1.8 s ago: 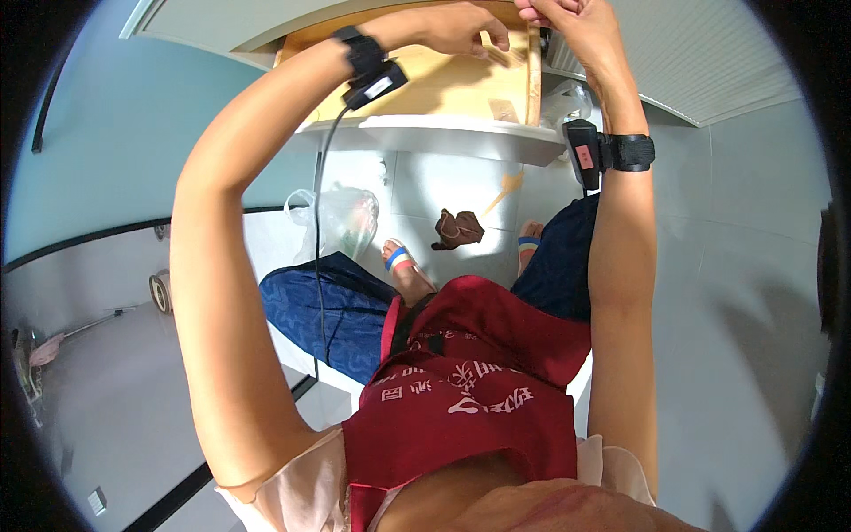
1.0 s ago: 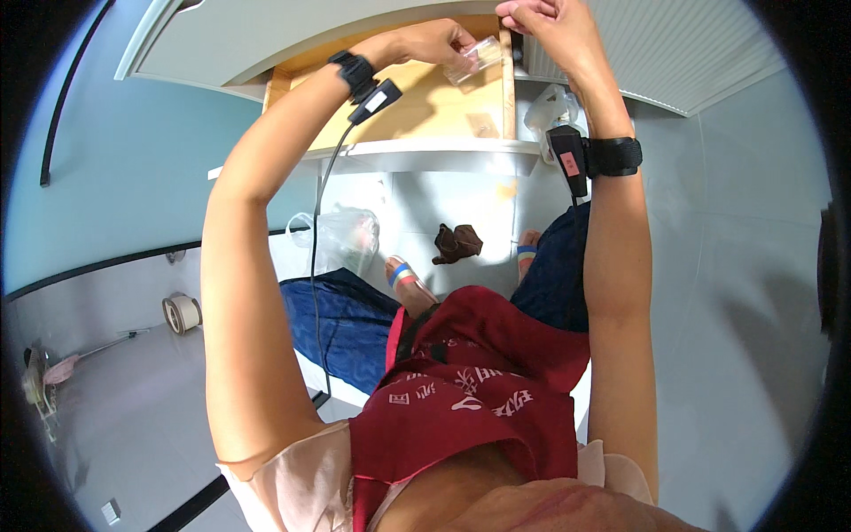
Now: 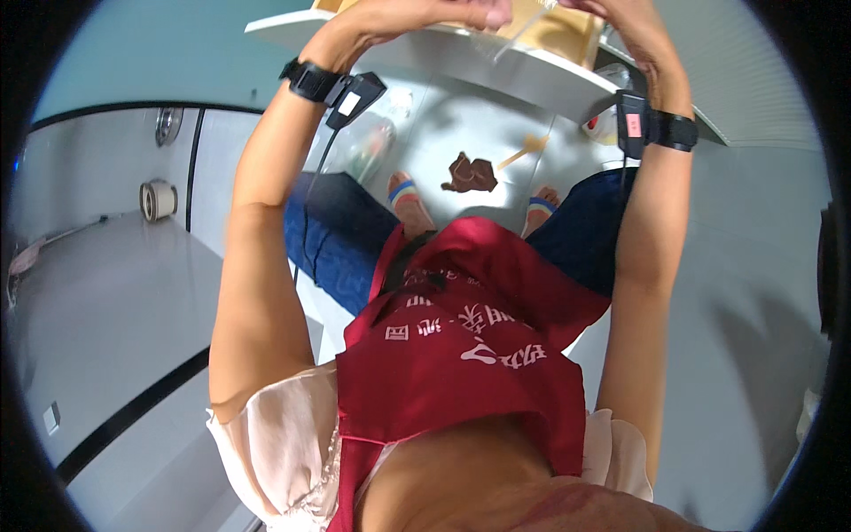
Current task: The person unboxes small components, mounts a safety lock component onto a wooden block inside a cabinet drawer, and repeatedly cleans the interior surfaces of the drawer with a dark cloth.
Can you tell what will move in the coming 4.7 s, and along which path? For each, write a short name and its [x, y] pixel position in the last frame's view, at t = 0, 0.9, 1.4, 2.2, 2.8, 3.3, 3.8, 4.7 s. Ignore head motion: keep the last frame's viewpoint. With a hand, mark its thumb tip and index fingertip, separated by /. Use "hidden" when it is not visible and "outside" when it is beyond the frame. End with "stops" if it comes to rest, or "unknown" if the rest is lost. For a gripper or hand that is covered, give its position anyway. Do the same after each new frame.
clear plastic packet: [512, 32] [398, 94] stops
small metal clip with loop: hidden outside outside outside [420, 112] [438, 122] [438, 112] [436, 67]
left hand: [487, 36]/[490, 36] outside outside outside [418, 114]/[417, 111] [438, 124]/[436, 124] [451, 146]/[455, 145] [341, 27]/[338, 24]

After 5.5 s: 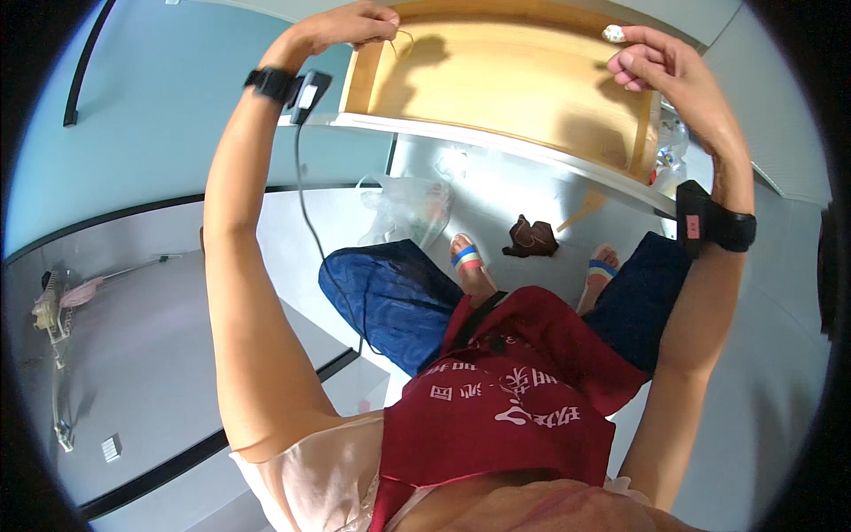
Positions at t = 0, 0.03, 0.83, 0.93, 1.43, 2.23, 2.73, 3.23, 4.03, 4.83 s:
yellow long-handled tool: [584, 209] [584, 209] [584, 209] [584, 209] [584, 209] hidden hidden [593, 222] [532, 233] [509, 265]
clear plastic bag with red and yellow items: [670, 149] [670, 149] [670, 149] [670, 149] [670, 149] [670, 149] [670, 149] [670, 149] [599, 192] [490, 270]
left hand: [385, 37]/[377, 45] [381, 33]/[367, 44] [463, 159]/[459, 172] [463, 170]/[458, 182] [549, 246]/[550, 227] [596, 207]/[600, 191] [597, 203]/[602, 192] [602, 200]/[598, 192] [554, 208]/[555, 193] [555, 221]/[563, 217]
right hand: [619, 54]/[605, 32] [615, 53]/[602, 32] [628, 67]/[620, 57] [621, 61]/[615, 57] [627, 67]/[623, 64] [654, 72]/[648, 70] [671, 83]/[661, 75] [698, 145]/[700, 148] [648, 159]/[655, 141] [583, 217]/[587, 196]

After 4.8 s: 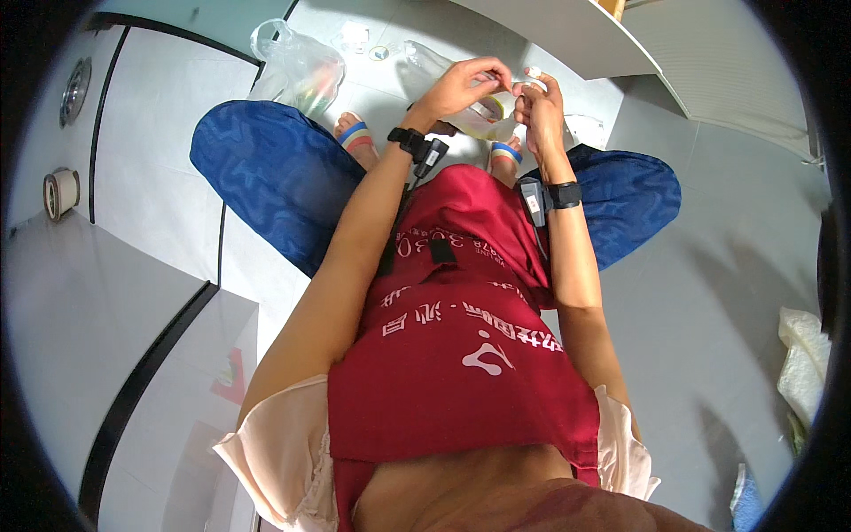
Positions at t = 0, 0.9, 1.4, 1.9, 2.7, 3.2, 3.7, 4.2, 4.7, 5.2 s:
dark brown cloth: [437, 116] [437, 116] [437, 116] [437, 116] [437, 116] [439, 123] [532, 122] outside outside outside
yellow long-handled tool: [476, 106] [437, 93] [506, 74] hidden hidden hidden hidden hidden hidden hidden
clear plastic bag with red and yellow items: [472, 100] [456, 99] [510, 88] [529, 90] [563, 83] stops
left hand: [498, 86]/[508, 83] [425, 86]/[426, 80] [469, 64]/[470, 54] [504, 84]/[518, 75] [455, 59]/[467, 54] [444, 134]/[458, 123] [517, 123]/[535, 110] outside outside outside
right hand: [525, 89]/[529, 73] [517, 82]/[512, 62] [578, 100]/[585, 88] [567, 98]/[584, 99] [672, 30]/[676, 12] [627, 21]/[626, 15] [628, 18]/[618, 13] [620, 17]/[609, 15] [616, 37]/[615, 40] [621, 25]/[619, 32]

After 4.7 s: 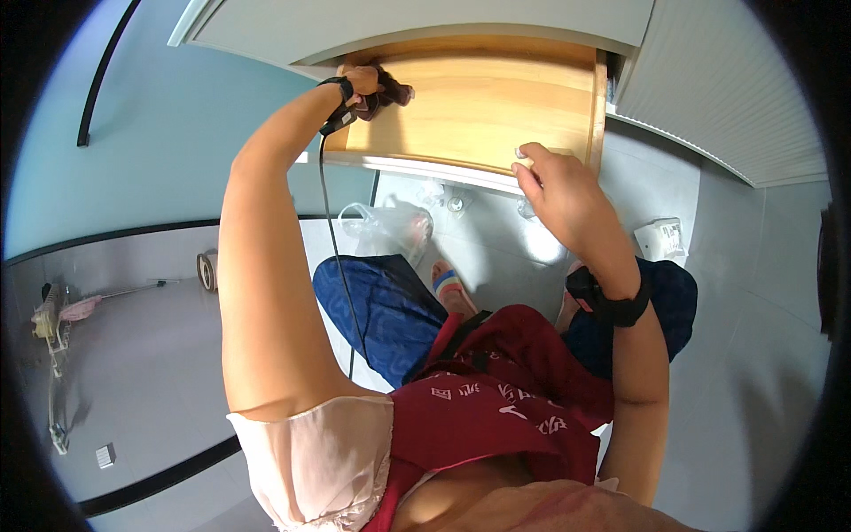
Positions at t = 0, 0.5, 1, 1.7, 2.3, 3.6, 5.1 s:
dark brown cloth: [383, 92] [460, 72] [526, 123] [420, 99] [473, 118] [478, 132] [478, 132]
left hand: [378, 89]/[362, 86] [470, 71]/[464, 68] [510, 133]/[538, 135] [434, 84]/[473, 81] [461, 117]/[490, 116] [385, 87]/[387, 70] [526, 253]/[539, 239]
right hand: [518, 169]/[530, 164] [493, 173]/[507, 172] [489, 166]/[500, 162] [519, 144]/[508, 117] [502, 154]/[496, 136] [515, 143]/[508, 134] [508, 144]/[504, 125]

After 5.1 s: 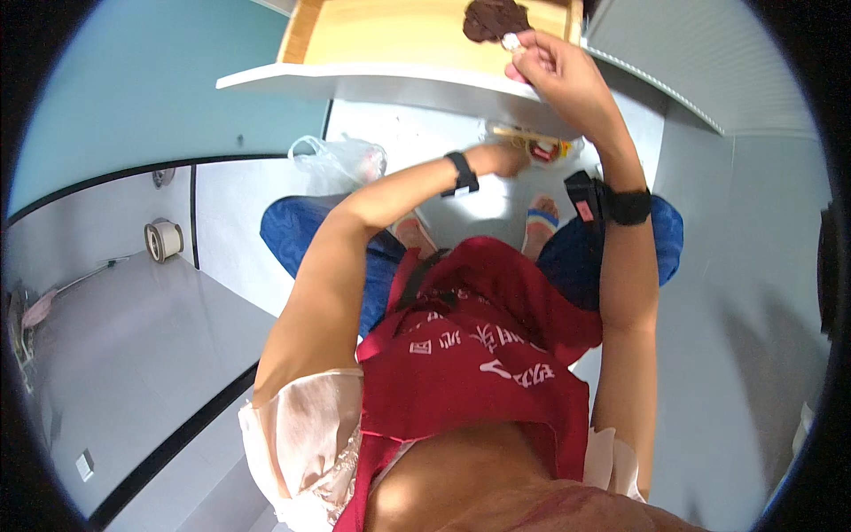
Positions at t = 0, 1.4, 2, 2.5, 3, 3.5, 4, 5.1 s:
dark brown cloth: [495, 20] [556, 27] [533, 15] [548, 13] outside [347, 8] [329, 59] [528, 94]
left hand: [517, 197]/[531, 186] [540, 28]/[569, 20] [525, 21]/[538, 13] [542, 20]/[555, 15] [425, 11]/outside [341, 22]/[336, 13] [327, 77]/[302, 72] [552, 86]/[545, 92]
right hand: [521, 66]/[517, 54] [532, 70]/[535, 53] [521, 69]/[519, 56] [519, 73]/[516, 64] [524, 82]/[527, 76] [519, 78]/[519, 71] [522, 78]/[525, 74] [539, 34]/[527, 45]

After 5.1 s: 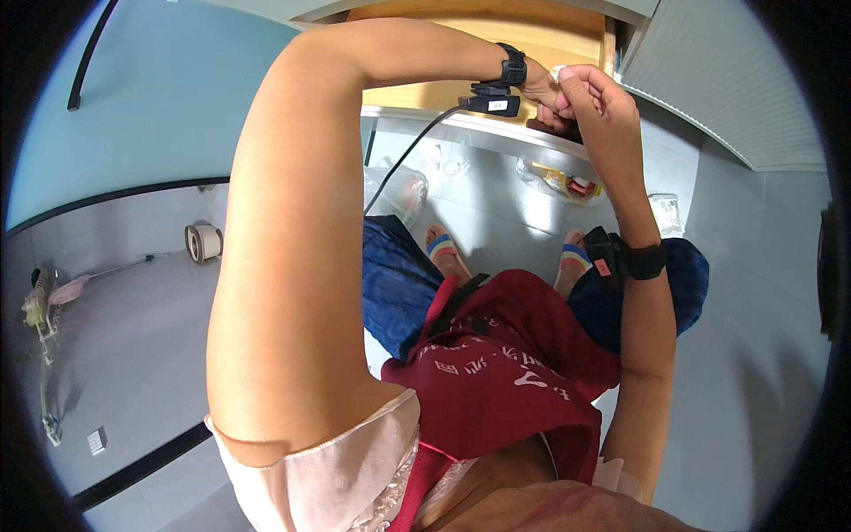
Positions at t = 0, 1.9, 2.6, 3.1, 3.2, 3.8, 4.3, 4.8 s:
dark brown cloth: [558, 128] [537, 98] [372, 59] [414, 59] [420, 58] [407, 53] [396, 49] [463, 48]
left hand: [582, 118]/[576, 124] [559, 89]/[564, 68] [360, 49]/[375, 37] [419, 44]/[410, 36] [433, 50]/[430, 24] [414, 45]/[390, 33] [402, 33]/[383, 32] [483, 41]/[462, 36]
right hand: [566, 74]/[556, 83] [546, 83]/[542, 93] [537, 90]/[539, 104] [540, 96]/[544, 108] [547, 99]/[552, 110] [543, 103]/[549, 111] [540, 106]/[546, 113] [534, 110]/[541, 111]

